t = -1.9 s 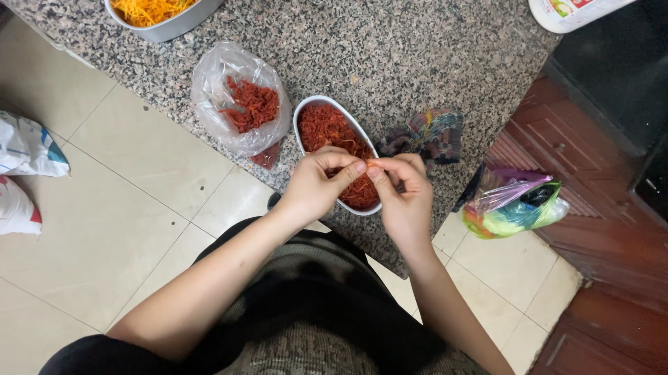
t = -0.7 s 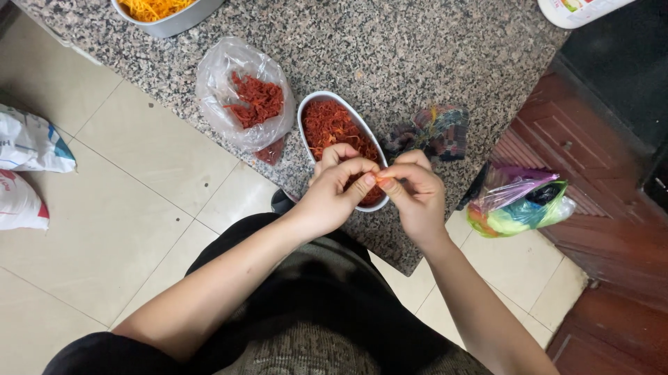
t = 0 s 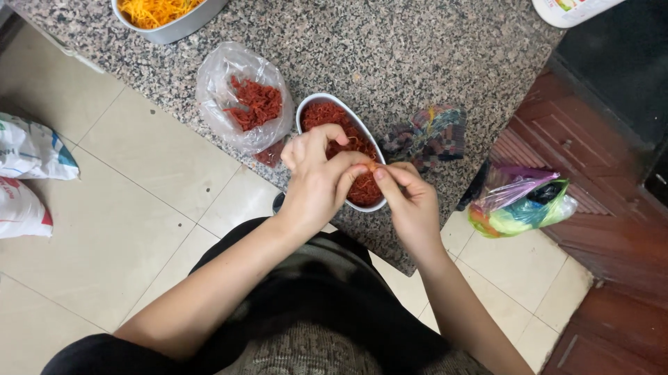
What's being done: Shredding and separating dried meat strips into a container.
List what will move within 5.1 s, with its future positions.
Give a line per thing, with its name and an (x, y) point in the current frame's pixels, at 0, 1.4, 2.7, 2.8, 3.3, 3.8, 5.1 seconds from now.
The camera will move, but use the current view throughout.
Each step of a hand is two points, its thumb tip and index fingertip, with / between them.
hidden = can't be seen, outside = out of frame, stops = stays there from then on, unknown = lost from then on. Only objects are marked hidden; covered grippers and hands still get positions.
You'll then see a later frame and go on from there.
orange-red dried meat strip: (373, 167) (373, 180) (386, 178) (387, 178) hidden hidden hidden
orange-red dried meat strip: hidden hidden hidden hidden hidden (347, 158) (359, 163)
left hand: (363, 170)/(364, 163) (374, 194)/(361, 186) (347, 184)/(342, 175) (349, 188)/(346, 179) (320, 159)/(319, 148) (342, 168)/(339, 160) (354, 170)/(351, 164)
right hand: (379, 175)/(372, 170) (376, 188)/(378, 188) (387, 186)/(389, 191) (380, 186)/(384, 191) (365, 173)/(367, 165) (350, 165)/(356, 159) (366, 168)/(365, 166)

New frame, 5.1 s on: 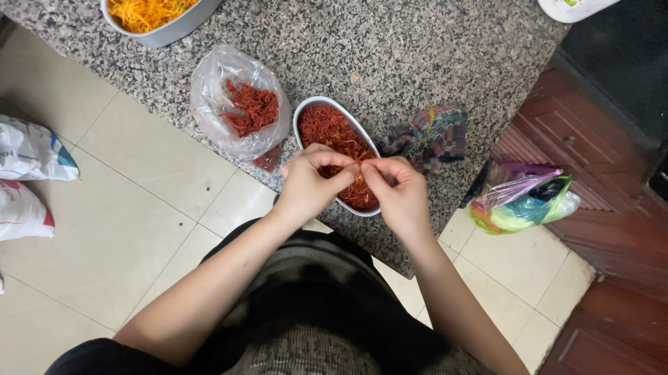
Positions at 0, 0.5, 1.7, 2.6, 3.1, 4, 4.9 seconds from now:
left hand: (354, 172)/(350, 165) (355, 177)/(350, 170) (342, 180)/(337, 173) (327, 160)/(323, 154) (351, 172)/(348, 165) (352, 176)/(353, 171) (352, 178)/(349, 170)

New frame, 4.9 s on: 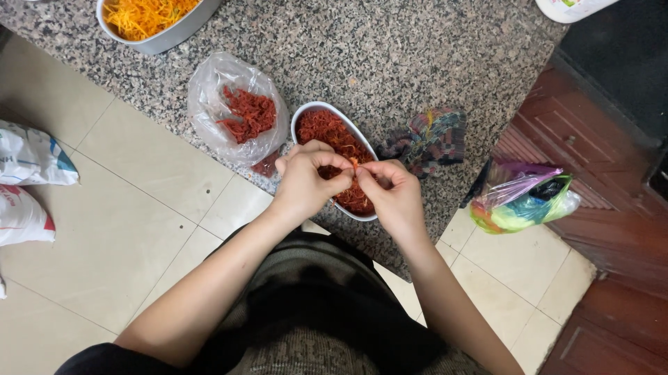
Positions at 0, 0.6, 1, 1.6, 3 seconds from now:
orange-red dried meat strip: (355, 164) (352, 157) (347, 155) (355, 167) (375, 166)
left hand: (350, 179)/(347, 171) (344, 169)/(345, 162) (339, 168)/(343, 165) (347, 182)/(344, 175) (358, 185)/(361, 171)
right hand: (361, 173)/(361, 171) (381, 170)/(376, 168) (379, 167)/(382, 169) (358, 176)/(360, 172) (382, 166)/(379, 172)

